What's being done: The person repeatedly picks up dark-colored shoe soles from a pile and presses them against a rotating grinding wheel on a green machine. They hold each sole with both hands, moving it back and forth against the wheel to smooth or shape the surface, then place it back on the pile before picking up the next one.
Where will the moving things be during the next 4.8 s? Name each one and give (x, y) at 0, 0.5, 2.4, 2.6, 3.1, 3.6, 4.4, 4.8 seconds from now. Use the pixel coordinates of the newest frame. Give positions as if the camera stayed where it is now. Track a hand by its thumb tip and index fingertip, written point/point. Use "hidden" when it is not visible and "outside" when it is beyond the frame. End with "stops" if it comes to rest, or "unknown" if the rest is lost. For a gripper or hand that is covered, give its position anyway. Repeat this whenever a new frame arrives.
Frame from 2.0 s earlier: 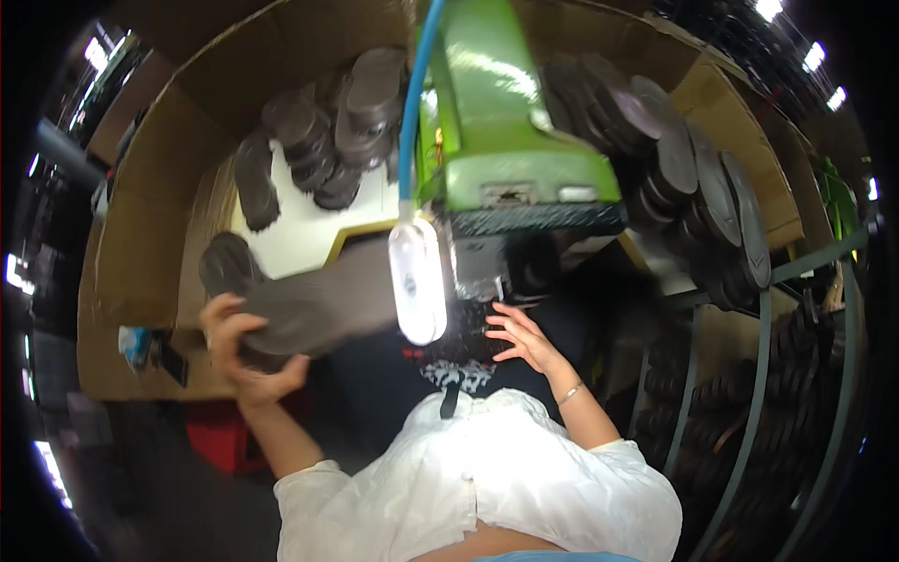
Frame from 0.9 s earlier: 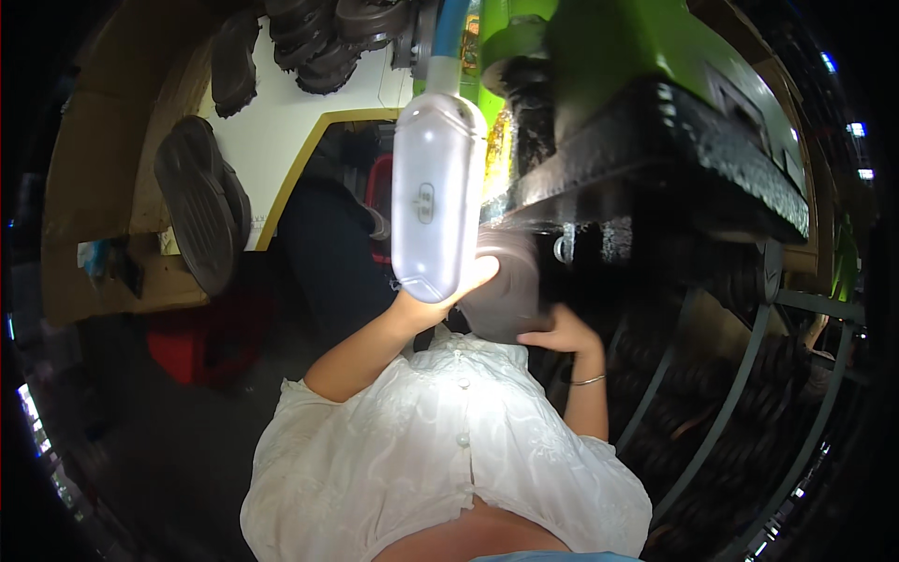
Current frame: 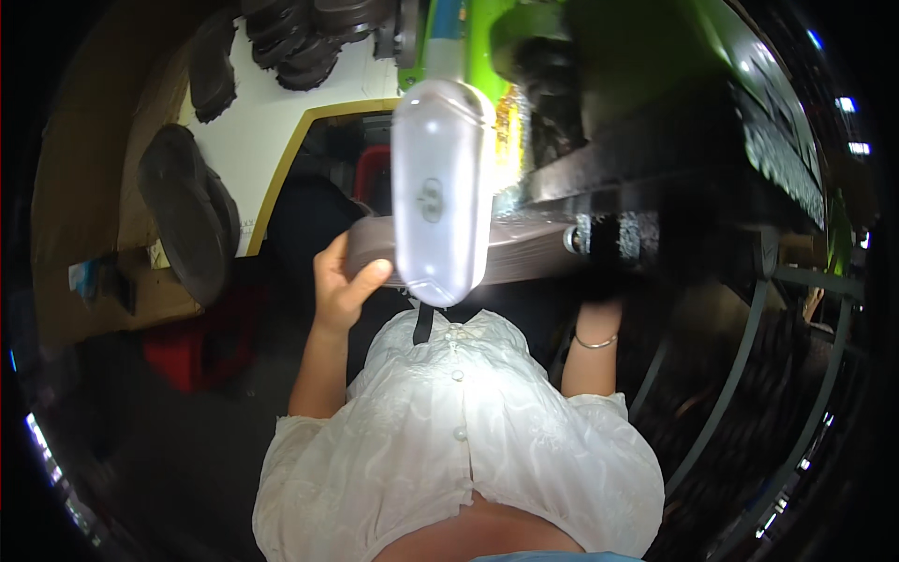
dark brown shoe sole: (499, 250) (440, 271) (529, 252) (477, 259) (483, 245) (520, 243) (532, 251) (505, 250)
left hand: (379, 262)/(378, 230) (306, 306)/(303, 265) (422, 287)/(423, 261) (379, 295)/(375, 265) (381, 291)/(378, 271) (428, 252)/(445, 244) (467, 251)/(458, 232) (414, 266)/(399, 239)
right hand: (617, 239)/(615, 201) (535, 252)/(522, 210) (662, 229)/(641, 208) (615, 235)/(600, 208) (498, 262)/(516, 184) (586, 261)/(597, 212) (673, 231)/(644, 191) (563, 253)/(563, 215)

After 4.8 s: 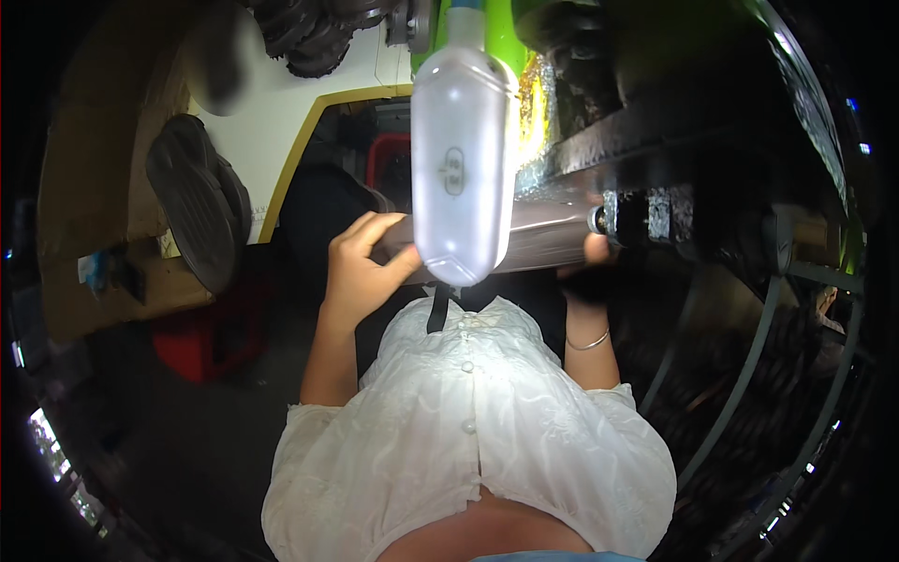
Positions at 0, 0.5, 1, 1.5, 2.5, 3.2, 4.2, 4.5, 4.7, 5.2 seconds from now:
dark brown shoe sole: (520, 235) (488, 276) (379, 249) (430, 257) (170, 188) (141, 186) stops
dark brown shoe sole: (221, 60) (221, 60) (221, 60) (221, 60) (221, 60) (211, 50) (443, 258) (534, 252) (525, 248) (529, 267)
left hand: (428, 252)/(413, 225) (468, 277)/(450, 241) (354, 231)/(368, 198) (413, 277)/(382, 195) (253, 216)/(232, 188) (249, 75)/(223, 84) (438, 304)/(382, 227) (530, 276)/(520, 226) (540, 246)/(532, 210) (494, 256)/(497, 230)
right hand: (579, 239)/(579, 201) (488, 258)/(480, 239) (497, 261)/(482, 242) (514, 254)/(507, 231) (511, 228)/(502, 217) (505, 230)/(498, 221) (492, 300)/(488, 279) (471, 296)/(469, 269) (440, 305)/(432, 295) (544, 305)/(542, 285)

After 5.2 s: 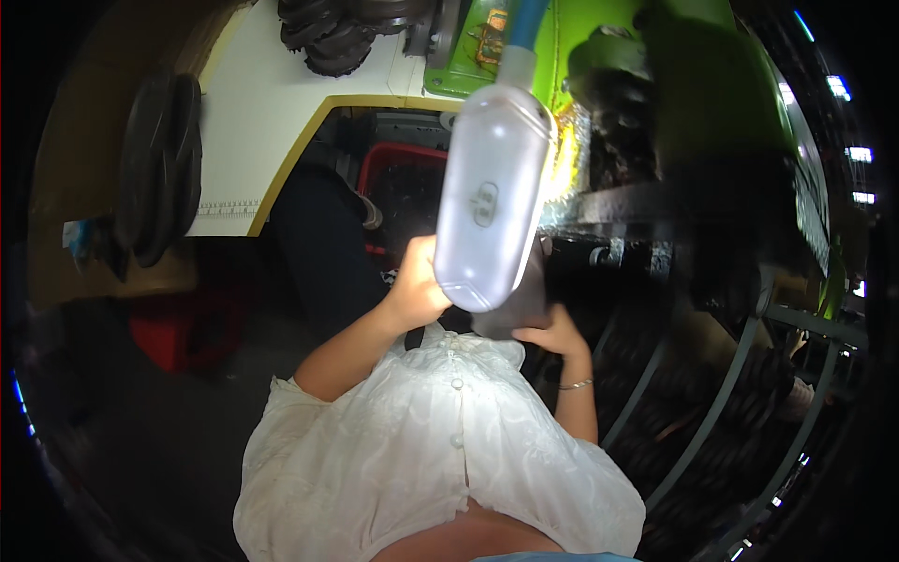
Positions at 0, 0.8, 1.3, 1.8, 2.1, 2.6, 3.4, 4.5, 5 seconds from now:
dark brown shoe sole: (517, 292) (501, 264) (477, 271) (544, 287) (562, 291) (555, 288) (567, 279) (498, 264) (490, 272)
left hand: (486, 278)/(491, 253) (397, 273)/(402, 242) (327, 304)/(326, 268) (480, 275)/(470, 250) (480, 258)/(485, 237) (460, 260)/(445, 232) (482, 270)/(486, 243) (312, 277)/(304, 243) (361, 297)/(366, 277)
right hand: (524, 330)/(523, 310) (638, 296)/(637, 256) (544, 271)/(542, 222) (524, 258)/(557, 183) (572, 272)/(576, 204) (492, 257)/(513, 213) (664, 283)/(660, 258) (592, 267)/(579, 210) (488, 261)/(513, 195)

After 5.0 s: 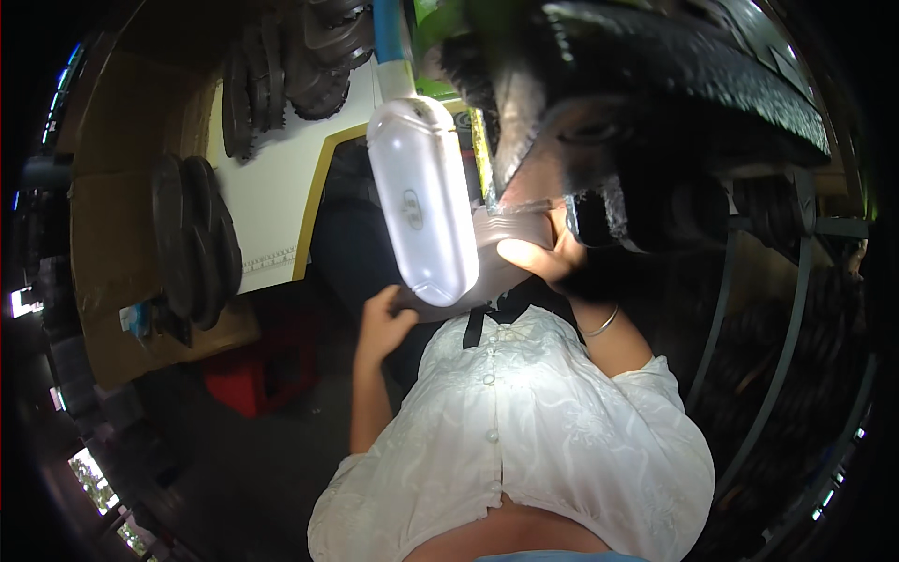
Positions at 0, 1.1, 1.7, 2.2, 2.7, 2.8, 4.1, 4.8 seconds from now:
dark brown shoe sole: (482, 263) (508, 260) (358, 260) (276, 239) stops
dark brown shoe sole: (236, 104) (236, 104) (236, 104) (232, 106) (204, 237) (357, 250) (620, 240) (521, 240)
left hand: (412, 312)/(412, 291) (515, 283)/(488, 245) (345, 234)/(317, 223) (255, 137)/(231, 132) (204, 269)/(157, 267) (295, 275)/(249, 248) (536, 261)/(527, 228) (447, 273)/(448, 251)
right hand: (505, 250)/(511, 178) (559, 257)/(552, 226) (465, 245)/(460, 216) (511, 238)/(507, 224) (494, 272)/(501, 223) (491, 278)/(494, 226) (718, 221)/(712, 191) (716, 207)/(689, 170)

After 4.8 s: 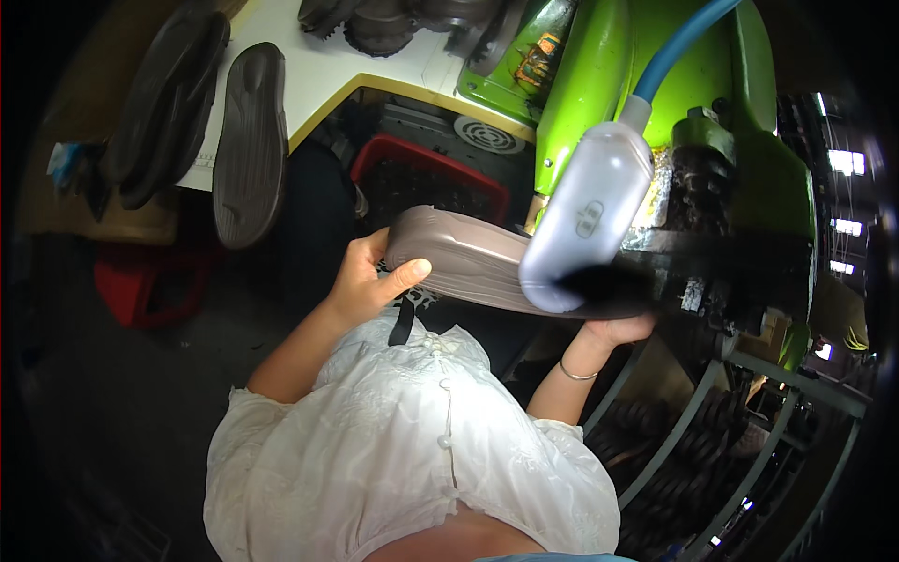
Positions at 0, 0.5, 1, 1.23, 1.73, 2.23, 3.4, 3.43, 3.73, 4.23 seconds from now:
dark brown shoe sole: (499, 267) (442, 277) (469, 282) (501, 305) (538, 327) (544, 288) (475, 277) (477, 277) (521, 269) (536, 301)
left hand: (427, 268)/(429, 245) (324, 286)/(333, 264) (423, 308)/(422, 279) (521, 278)/(518, 248) (497, 282)/(499, 264) (453, 289)/(456, 278) (370, 290)/(368, 269) (382, 294)/(381, 273) (461, 304)/(452, 297) (445, 239)/(443, 260)
right hand: (662, 311)/(654, 273) (604, 302)/(577, 265) (529, 263)/(541, 234) (531, 272)/(543, 246) (555, 327)/(553, 306) (658, 317)/(655, 286) (517, 278)/(531, 260) (519, 277)/(532, 258) (529, 277)/(552, 243) (644, 310)/(624, 260)

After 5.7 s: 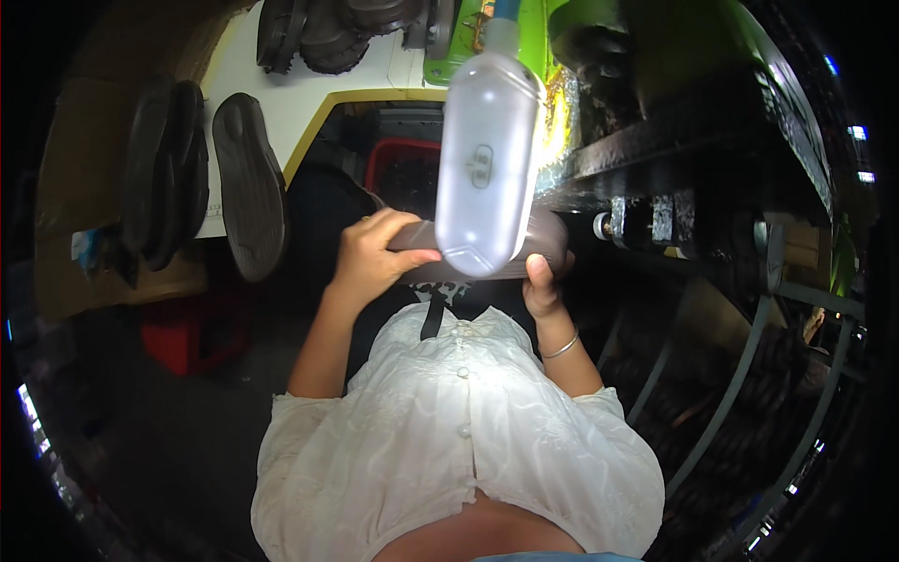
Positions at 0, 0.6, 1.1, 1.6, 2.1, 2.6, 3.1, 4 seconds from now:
dark brown shoe sole: (485, 246) (419, 225) (405, 225) (346, 228) (330, 192) (221, 177) (305, 156) (232, 154)
left hand: (438, 257)/(417, 226) (376, 214)/(385, 182) (421, 235)/(373, 193) (307, 251)/(236, 207) (328, 266)/(276, 197) (268, 210)/(232, 166) (334, 212)/(286, 160) (277, 188)/(233, 166)
right hand: (526, 259)/(524, 224) (484, 270)/(483, 236) (472, 266)/(471, 245) (472, 259)/(470, 234) (511, 228)/(488, 214) (495, 239)/(488, 222) (476, 238)/(468, 224) (513, 200)/(517, 194)

